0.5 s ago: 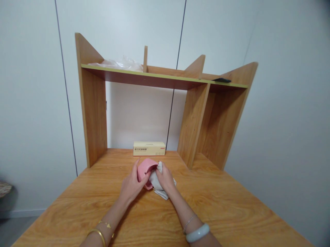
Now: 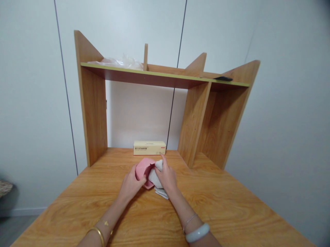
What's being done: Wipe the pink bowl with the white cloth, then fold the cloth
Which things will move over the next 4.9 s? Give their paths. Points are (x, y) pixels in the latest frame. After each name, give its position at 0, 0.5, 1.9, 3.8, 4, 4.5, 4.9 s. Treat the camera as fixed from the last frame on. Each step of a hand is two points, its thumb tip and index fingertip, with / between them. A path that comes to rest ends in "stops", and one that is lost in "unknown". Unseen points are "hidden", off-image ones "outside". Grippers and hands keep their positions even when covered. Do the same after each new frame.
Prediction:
pink bowl: (146, 172) (149, 168) (148, 172) (170, 169) stops
white cloth: (158, 180) (159, 180) (159, 181) (154, 197) (154, 197) (156, 196) (183, 196)
right hand: (156, 168)/(161, 156) (158, 165)/(159, 158) (158, 168)/(160, 159) (175, 164)/(175, 167) (168, 180)/(169, 178) (155, 186)/(155, 183) (203, 187)/(203, 189)

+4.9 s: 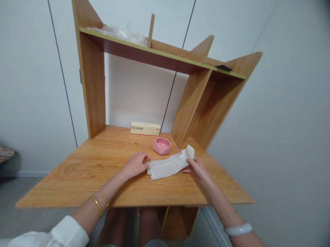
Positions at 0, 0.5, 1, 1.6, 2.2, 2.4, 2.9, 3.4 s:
white cloth: (170, 165) (174, 167) (174, 167) (172, 167) (157, 165) (156, 165) (159, 167) (168, 162)
left hand: (145, 163)/(149, 163) (156, 173)/(156, 169) (155, 174)/(156, 171) (153, 167)/(155, 162) (165, 184)/(172, 174) (148, 183)/(155, 186) (147, 176)/(154, 176) (139, 163)/(146, 158)
right hand: (186, 159)/(186, 161) (197, 160)/(197, 158) (191, 156)/(195, 160) (192, 165)/(198, 168) (159, 158)/(160, 153) (145, 168)/(149, 162) (168, 169)/(166, 169) (176, 161)/(178, 154)

